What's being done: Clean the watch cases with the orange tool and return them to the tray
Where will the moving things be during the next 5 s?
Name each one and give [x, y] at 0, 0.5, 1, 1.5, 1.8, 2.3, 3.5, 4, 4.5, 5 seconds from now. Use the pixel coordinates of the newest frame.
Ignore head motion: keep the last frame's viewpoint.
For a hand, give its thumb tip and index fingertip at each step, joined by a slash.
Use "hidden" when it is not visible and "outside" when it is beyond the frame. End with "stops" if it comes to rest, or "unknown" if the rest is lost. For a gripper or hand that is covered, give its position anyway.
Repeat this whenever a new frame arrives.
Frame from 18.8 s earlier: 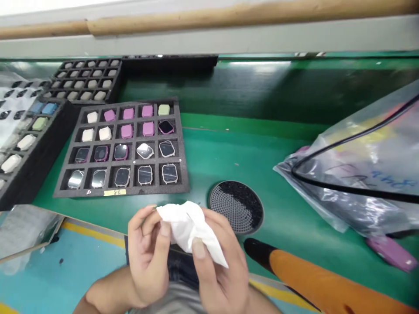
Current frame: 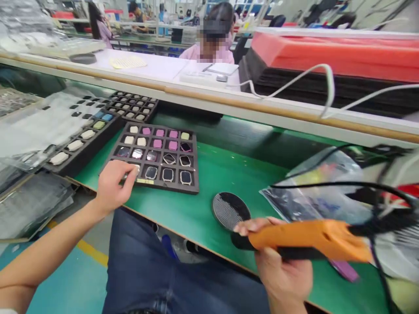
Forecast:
orange electric screwdriver: [301, 239] [312, 236] [323, 232] [336, 224] [306, 220] [277, 200] [259, 207] [268, 229] [245, 216] hidden
purple watch case: [173, 146] [173, 146] [185, 165] [202, 194] [202, 215] [201, 219] [209, 230] stops
left hand: [132, 172]/[134, 173] [172, 152]/[167, 150] [176, 143]/[171, 139] [203, 193]/[203, 188] [202, 220]/[205, 210] [203, 224]/[208, 221] [215, 236]/[217, 231] [214, 238]/[216, 233] [214, 235]/[214, 233] [213, 234]/[213, 232]

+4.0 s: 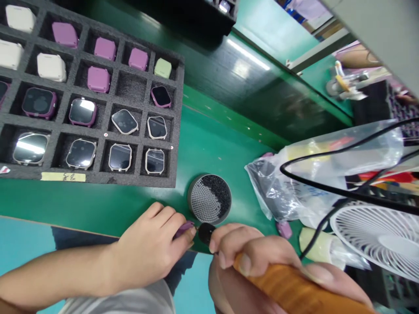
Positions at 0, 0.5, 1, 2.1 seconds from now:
orange electric screwdriver: [293, 290] [271, 288] hidden outside
right hand: outside/[256, 273] [335, 310]/[244, 275] unknown

